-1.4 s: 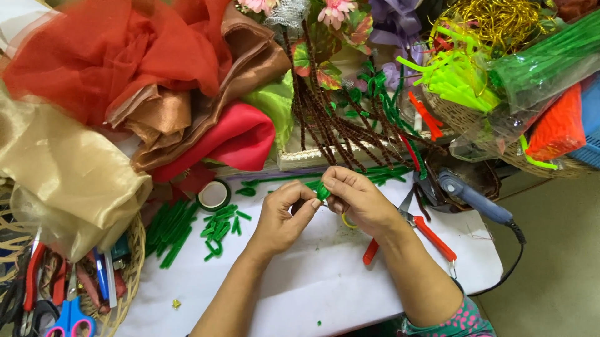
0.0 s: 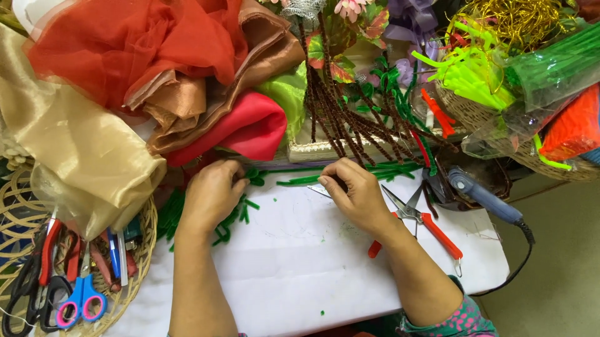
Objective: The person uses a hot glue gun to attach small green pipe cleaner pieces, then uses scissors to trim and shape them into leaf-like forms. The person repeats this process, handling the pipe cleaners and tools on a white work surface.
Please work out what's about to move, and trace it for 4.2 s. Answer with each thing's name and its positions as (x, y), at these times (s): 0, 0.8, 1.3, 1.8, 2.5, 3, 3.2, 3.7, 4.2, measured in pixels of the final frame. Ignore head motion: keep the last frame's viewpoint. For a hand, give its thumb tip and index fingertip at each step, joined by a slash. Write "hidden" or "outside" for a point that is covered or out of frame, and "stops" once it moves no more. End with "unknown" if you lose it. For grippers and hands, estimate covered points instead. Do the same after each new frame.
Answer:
small yellow-handled scissors: (328, 196) (319, 192) (315, 190) (316, 191) (317, 190) (316, 190) (316, 190) (318, 190) hidden
left hand: (243, 182)/(242, 178) (265, 183)/(264, 180) (257, 190)/(249, 185) (199, 192)/(201, 184) (198, 189)/(208, 185) (199, 190)/(200, 179) (198, 188)/(199, 177) (203, 191)/(202, 180) (270, 169)/(275, 149)
right hand: (322, 175)/(321, 180) (312, 193)/(311, 182) (317, 192)/(317, 177) (317, 193)/(317, 178) (317, 194)/(318, 181) (314, 194)/(315, 182) (315, 195)/(316, 182) (317, 195)/(318, 182) (317, 186)/(316, 175)

